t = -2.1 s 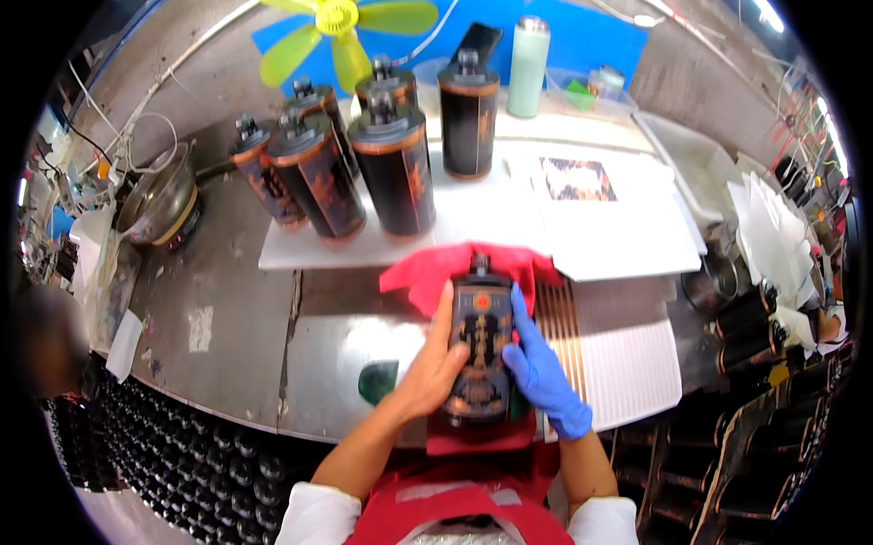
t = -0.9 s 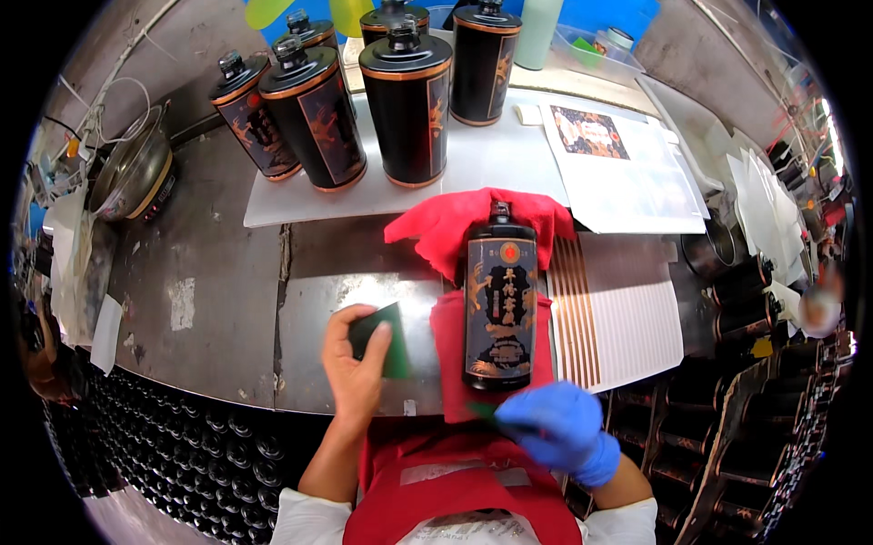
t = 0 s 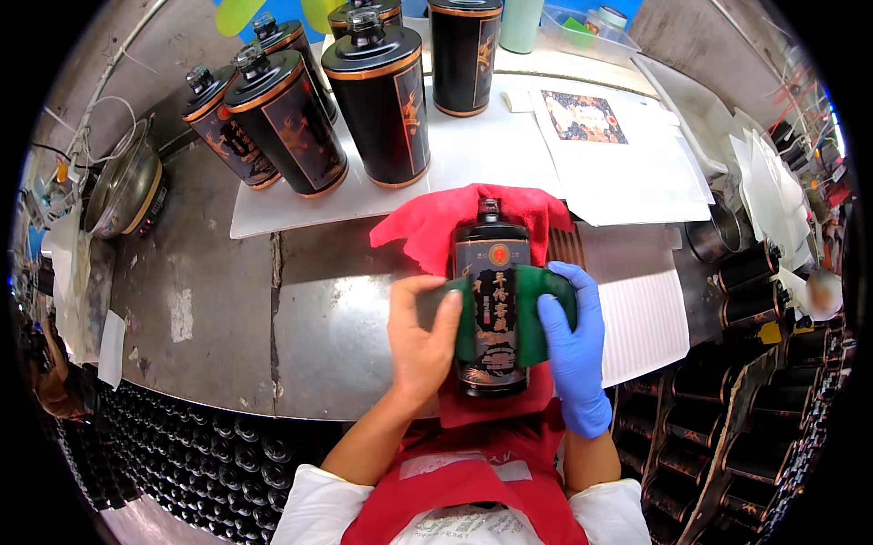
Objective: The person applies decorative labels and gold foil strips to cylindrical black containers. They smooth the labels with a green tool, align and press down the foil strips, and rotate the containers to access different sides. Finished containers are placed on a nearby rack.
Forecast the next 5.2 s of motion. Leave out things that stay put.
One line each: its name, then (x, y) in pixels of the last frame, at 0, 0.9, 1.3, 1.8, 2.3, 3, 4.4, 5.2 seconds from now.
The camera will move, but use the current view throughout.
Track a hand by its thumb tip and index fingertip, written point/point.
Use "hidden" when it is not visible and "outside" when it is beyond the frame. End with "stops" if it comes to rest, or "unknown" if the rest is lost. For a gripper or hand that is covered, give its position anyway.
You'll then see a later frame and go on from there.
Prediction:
small green scraper: (456, 316) (432, 333) (383, 334) (382, 345) stops
large green scraper: (539, 311) (528, 317) (548, 281) (532, 193) (527, 251) (478, 410) (602, 439) (631, 434)
gold foil strip: (595, 302) (595, 302) (595, 302) (595, 302) (595, 302) (595, 302) (598, 337) (616, 353)
left hand: (459, 298)/(441, 284) (427, 316)/(414, 306) (383, 320)/(370, 311) (456, 385)/(461, 365) (452, 384)/(451, 371) (467, 386)/(446, 363) (486, 372)/(460, 316) (489, 411)/(472, 365)
right hand: (544, 302)/(552, 272) (543, 311)/(549, 286) (557, 304)/(571, 290) (540, 219)/(545, 204) (541, 283)/(547, 262) (507, 417)/(492, 412) (618, 397)/(612, 398) (640, 384)/(640, 385)

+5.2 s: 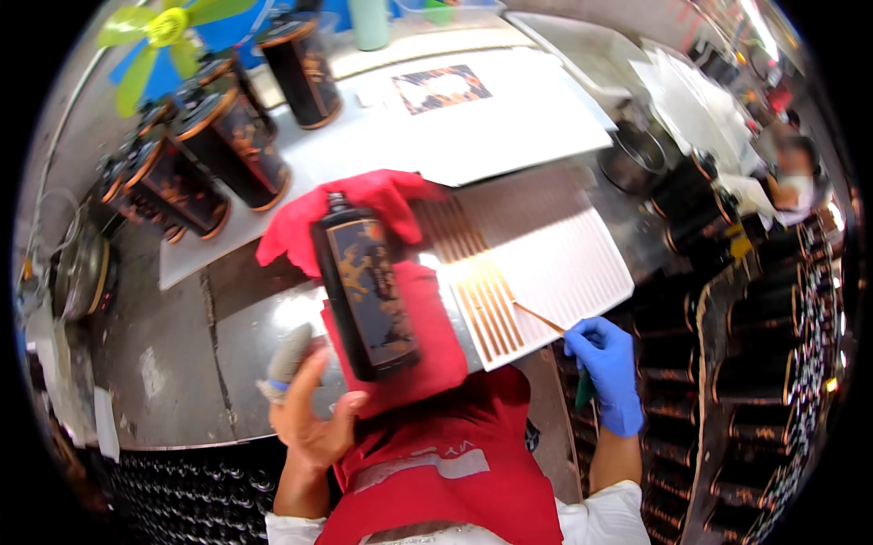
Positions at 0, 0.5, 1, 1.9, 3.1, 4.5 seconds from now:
black bottle with decorative label: (366, 290) (366, 290) (366, 290) (366, 290) (366, 290) (367, 310)
large green scraper: (584, 390) (711, 372) (608, 233) (582, 210) (571, 222) (469, 267)
gold foil strip: (525, 309) (597, 311) (445, 230) (448, 219) (440, 222) (371, 247)
left hand: (371, 393)/(331, 349) (513, 354)/(495, 368) (309, 264)/(306, 263) (328, 240)/(321, 240) (321, 231)/(307, 237) (407, 400)/(351, 338)
right hand: (567, 335)/(568, 336) (625, 308)/(638, 284) (555, 187)/(558, 191) (542, 169)/(545, 177) (536, 178)/(538, 186) (429, 215)/(432, 224)

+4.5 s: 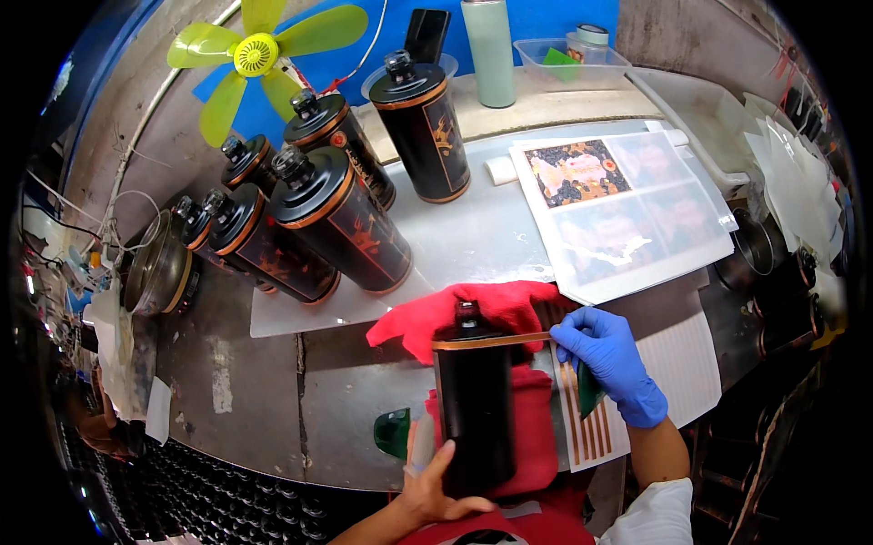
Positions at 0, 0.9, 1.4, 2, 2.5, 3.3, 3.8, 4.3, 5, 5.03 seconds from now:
large green scraper: (587, 390) (556, 395) (540, 401) (549, 394) (571, 410) (555, 411) (542, 401) (551, 399) (511, 419) (509, 418)
gold foil strip: (488, 342) (475, 344) (469, 345) (474, 342) (475, 338) (476, 344) (468, 345) (493, 341) (463, 347) (463, 347)
left hand: (494, 495)/(456, 439) (509, 499)/(483, 448) (517, 501)/(498, 438) (513, 505)/(486, 440) (456, 381)/(402, 319) (463, 341)/(426, 290) (456, 360)/(467, 328) (450, 359)/(473, 347) (456, 362)/(466, 275) (456, 361)/(465, 275)
right hand: (558, 330)/(558, 336) (521, 331)/(525, 340) (503, 335)/(508, 345) (517, 331)/(523, 339) (544, 349)/(539, 364) (522, 353)/(521, 356) (497, 337)/(490, 328) (510, 332)/(503, 330) (473, 370)/(486, 345) (471, 373)/(484, 347)

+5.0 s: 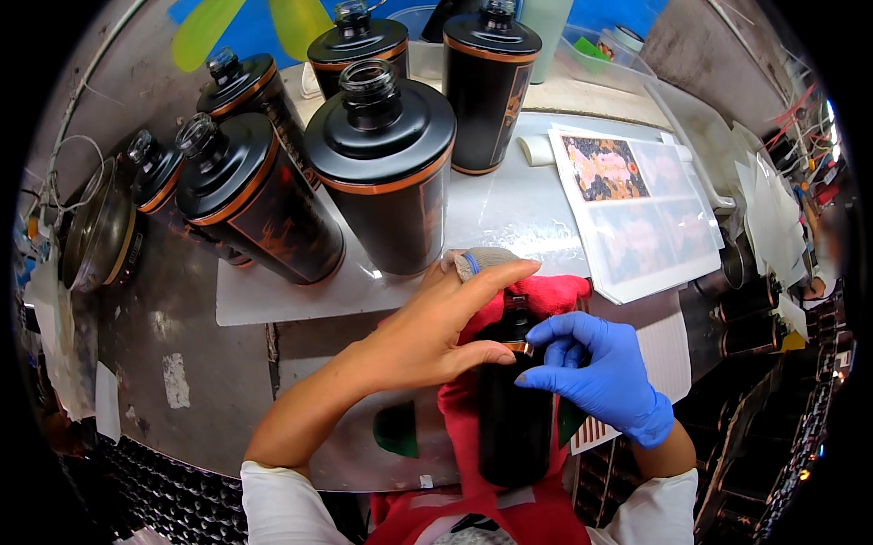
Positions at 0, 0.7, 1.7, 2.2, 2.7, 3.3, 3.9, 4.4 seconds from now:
black bottle with decorative label: (516, 402) (511, 404) (521, 409) (504, 397) (504, 390) (499, 390) stops
large green scraper: (569, 420) (576, 412) (609, 382) (536, 364) (550, 345) (534, 343) (557, 352) (554, 351)
gold foil strip: (518, 347) (522, 347) (521, 343) (480, 334) (491, 329) (480, 326) (493, 325) (493, 325)
left hand: (513, 364)/(529, 269) (516, 363)/(536, 272) (535, 350)/(532, 277) (559, 480)/(560, 440) (525, 456)/(535, 419) (518, 461)/(517, 419) (513, 463)/(534, 437) (522, 467)/(526, 432)
right hand: (525, 375)/(535, 346) (541, 345)/(546, 343) (600, 314)/(580, 331) (554, 353)/(561, 307) (556, 344)/(565, 305) (543, 349)/(553, 310) (561, 339)/(568, 306) (557, 340)/(565, 308)

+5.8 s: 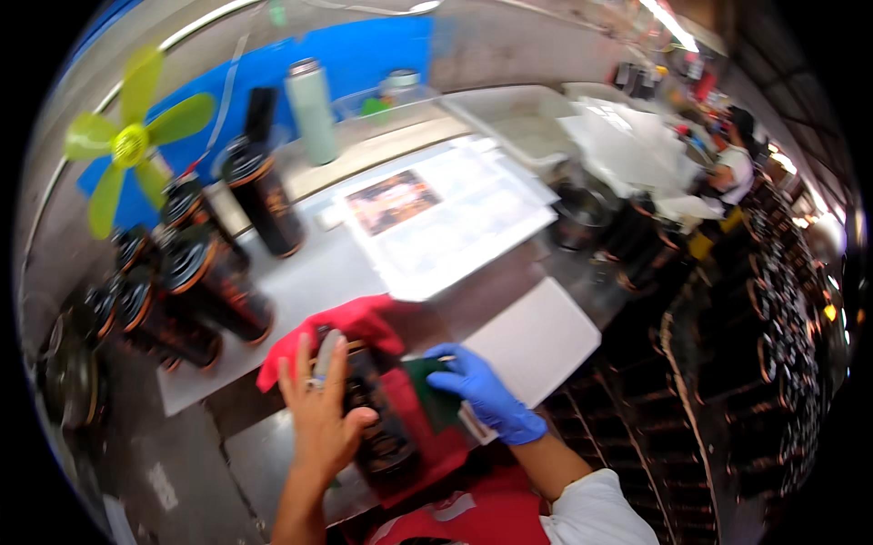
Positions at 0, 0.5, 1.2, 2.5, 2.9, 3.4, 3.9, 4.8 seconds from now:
black bottle with decorative label: (371, 413) (366, 408) (357, 393) (374, 399) (379, 401) (363, 406) stops
large green scraper: (434, 390) (540, 419) (545, 450) (578, 432) (579, 438) (588, 430) (572, 403) (564, 390)
gold foil strip: hidden (333, 347) (324, 329) (348, 336) (351, 332) (332, 345) stops
gold foil strip: hidden (463, 364) (463, 364) (503, 387) (497, 408) (465, 445) (462, 431) (461, 429)
left hand: (388, 412)/(338, 341) (401, 478)/(331, 432) (384, 454)/(341, 425) (396, 460)/(358, 432) (411, 464)/(368, 435) (402, 489)/(402, 492) (395, 473)/(388, 476) (397, 468)/(374, 466)
right hand: (434, 377)/(429, 354) (543, 382)/(536, 399) (539, 418)/(538, 432) (562, 387)/(565, 391) (522, 408)/(532, 402) (532, 398)/(541, 391) (536, 375)/(541, 378) (531, 367)/(538, 370)

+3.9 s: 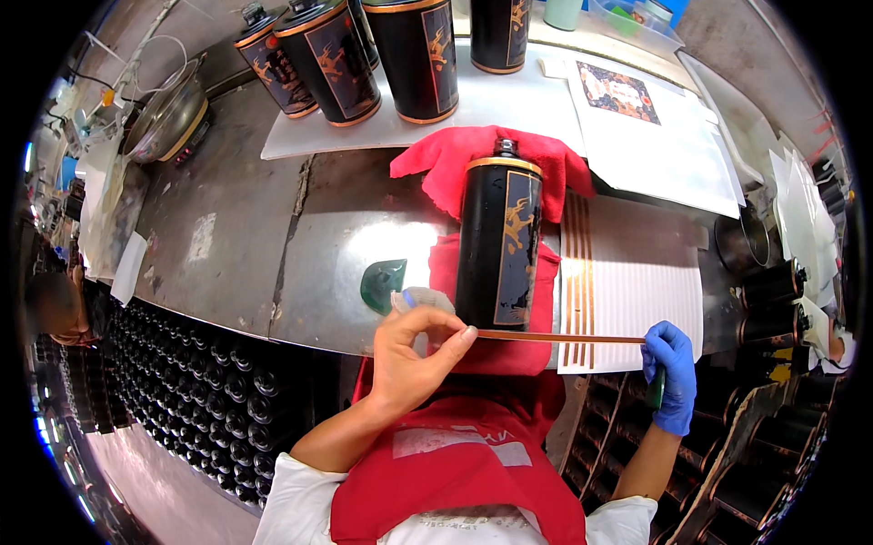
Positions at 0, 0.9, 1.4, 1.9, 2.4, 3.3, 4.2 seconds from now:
large green scraper: (656, 390) (653, 374) (641, 372) (613, 383) (643, 395) (567, 383) (574, 420)
gold foil strip: (561, 338) (558, 336) (566, 332) (525, 342) (551, 343) (498, 340) (510, 351)
left hand: (470, 334)/(460, 333) (477, 331)/(454, 313) (523, 358)/(523, 287) (500, 363)/(466, 256) (486, 341)/(488, 268) (492, 365)/(450, 256) (472, 333)/(456, 248)
right hand: (648, 337)/(649, 344) (643, 329)/(646, 337) (632, 327)/(633, 333) (597, 336)/(600, 337) (632, 344)/(637, 347) (549, 332)/(550, 333) (545, 368)/(552, 365)

